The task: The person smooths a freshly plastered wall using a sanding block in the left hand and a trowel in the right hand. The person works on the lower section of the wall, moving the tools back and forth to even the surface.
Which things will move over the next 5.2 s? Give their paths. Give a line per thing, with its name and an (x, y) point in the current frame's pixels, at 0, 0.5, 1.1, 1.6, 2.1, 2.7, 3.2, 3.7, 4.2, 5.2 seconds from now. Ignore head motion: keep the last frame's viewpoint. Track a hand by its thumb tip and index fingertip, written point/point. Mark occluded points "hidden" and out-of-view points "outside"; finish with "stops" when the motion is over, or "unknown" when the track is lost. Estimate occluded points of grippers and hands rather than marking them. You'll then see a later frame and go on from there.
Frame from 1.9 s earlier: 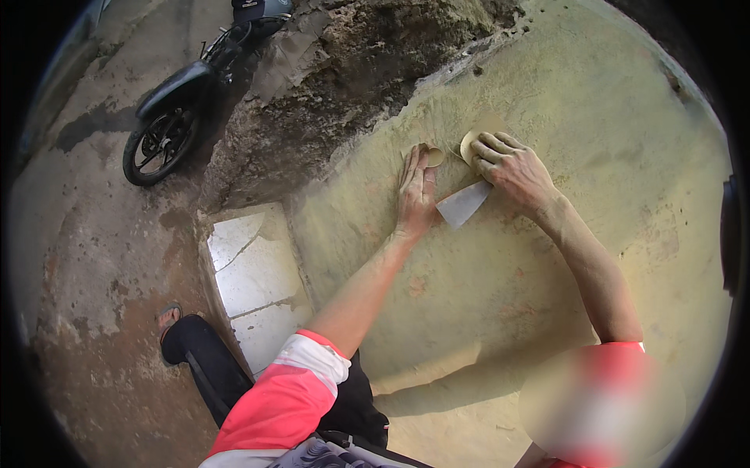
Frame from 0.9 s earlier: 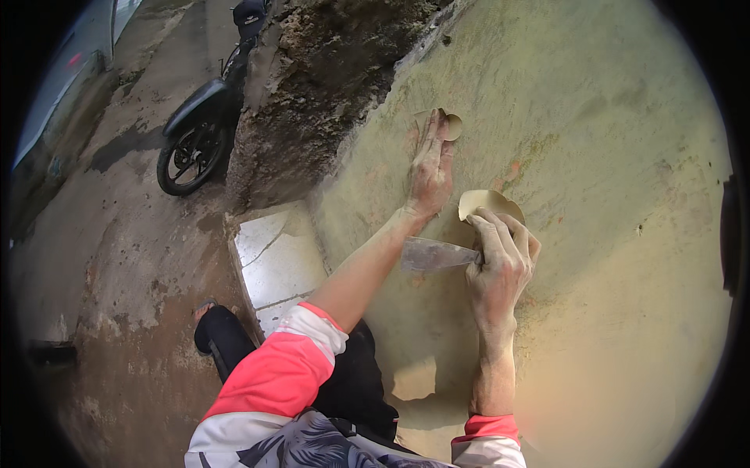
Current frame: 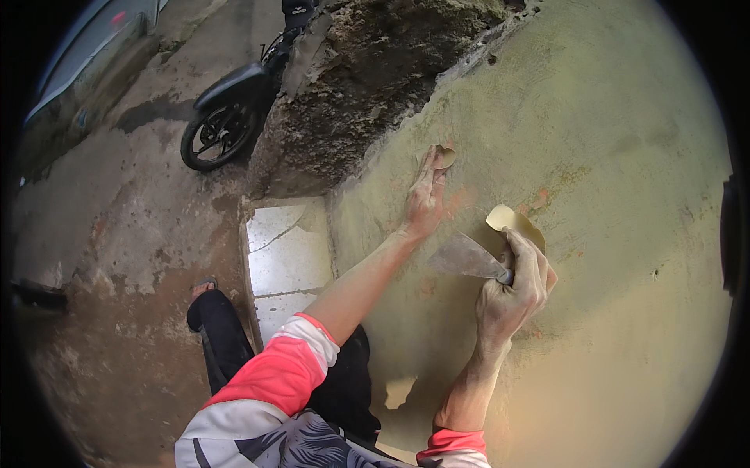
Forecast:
curled piece of sandpaper: (442, 157) (425, 114) (484, 167) (502, 120) (509, 118) (508, 121) (514, 103) (548, 153) (552, 140) (565, 72)
curled piece of sandpaper: (516, 225) (510, 221) (509, 220) (484, 221) (477, 258) (467, 302) (564, 282) hidden hidden (706, 159)
metal putty knife: (475, 261) (456, 246) (455, 245) (455, 239) (467, 258) (492, 227) (599, 206) (571, 213) (629, 216) (676, 92)
left hand: (439, 172)/(429, 144) (431, 129)/(423, 108) (483, 165)/(480, 130) (493, 142)/(503, 107) (504, 144)/(512, 109) (501, 146)/(508, 108) (510, 138)/(518, 99) (539, 188)/(554, 148) (554, 156)/(551, 113) (579, 96)/(561, 64)
right hand: (511, 248)/(508, 232) (500, 242)/(495, 229) (493, 247)/(496, 227) (488, 242)/(494, 219) (496, 254)/(492, 244) (477, 250)/(486, 251) (593, 240)/(598, 243) (573, 254)/(593, 249) (631, 248)/(649, 235) (702, 127)/(702, 115)

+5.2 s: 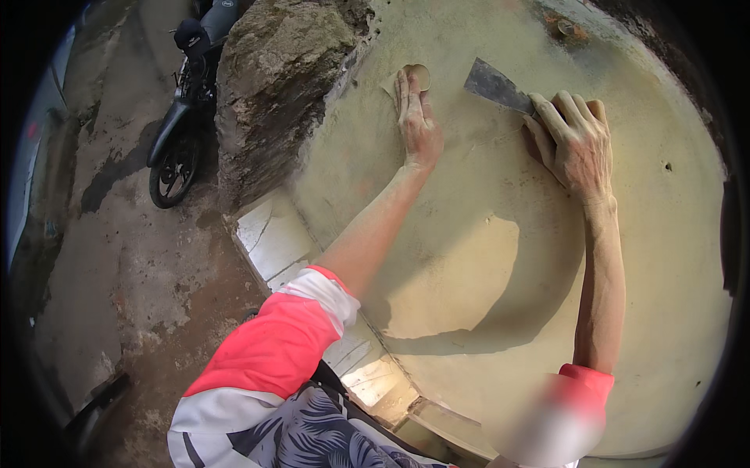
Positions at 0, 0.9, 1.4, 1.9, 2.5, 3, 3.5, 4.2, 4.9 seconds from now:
curled piece of sandpaper: (414, 80) (440, 158) (426, 132) (363, 85) (428, 124) (447, 89) (429, 25) (403, 50) outside
left hand: (426, 99)/(411, 71) (445, 168)/(435, 139) (431, 154)/(418, 126) (373, 91)/(362, 78) (431, 127)/(423, 98) (448, 110)/(449, 79) (432, 43)/(427, 14) (405, 58)/(392, 32) (399, 6)/outside

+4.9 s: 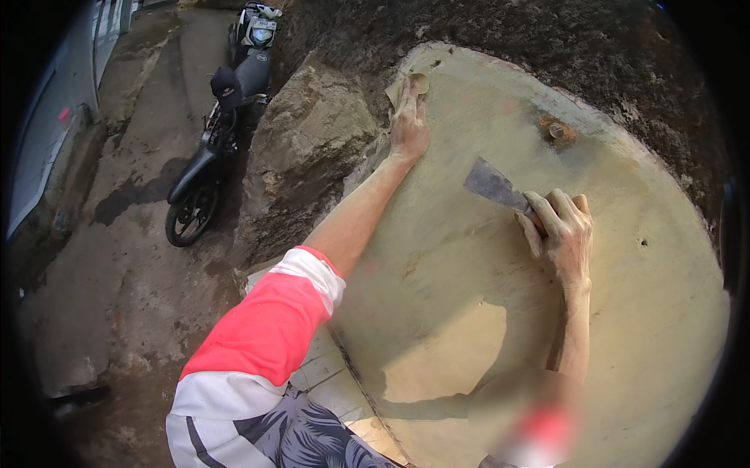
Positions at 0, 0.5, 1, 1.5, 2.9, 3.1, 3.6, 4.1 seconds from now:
curled piece of sandpaper: (411, 87) (414, 110) (446, 142) (436, 187) (441, 220) (433, 162) (430, 224) (423, 166)
left hand: (419, 100)/(413, 78) (421, 123)/(412, 102) (447, 163)/(440, 135) (437, 211)/(429, 184) (437, 229)/(438, 201) (439, 188)/(431, 155) (430, 241)/(428, 214) (435, 185)/(422, 156)

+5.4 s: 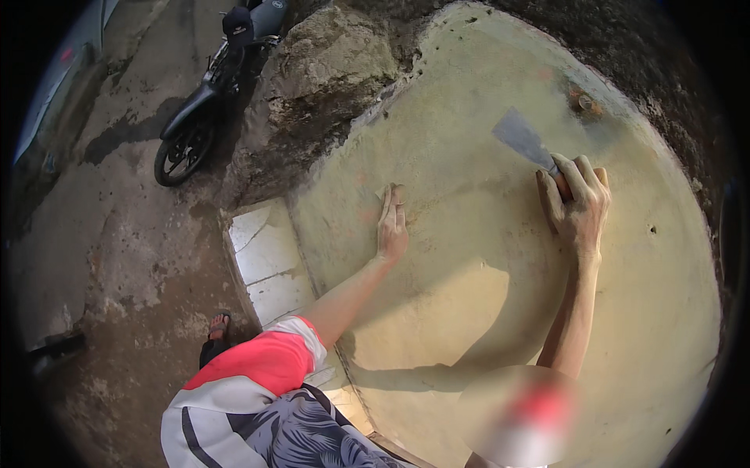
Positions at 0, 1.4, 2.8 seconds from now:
curled piece of sandpaper: (394, 194) (467, 275) (401, 249)
metal putty knife: (526, 143) (524, 192) (533, 189)
left hand: (406, 200)/(398, 177) (462, 281)/(470, 256) (405, 256)/(395, 238)
right hand: (546, 172)/(554, 155) (541, 222)/(549, 211) (544, 220)/(555, 204)

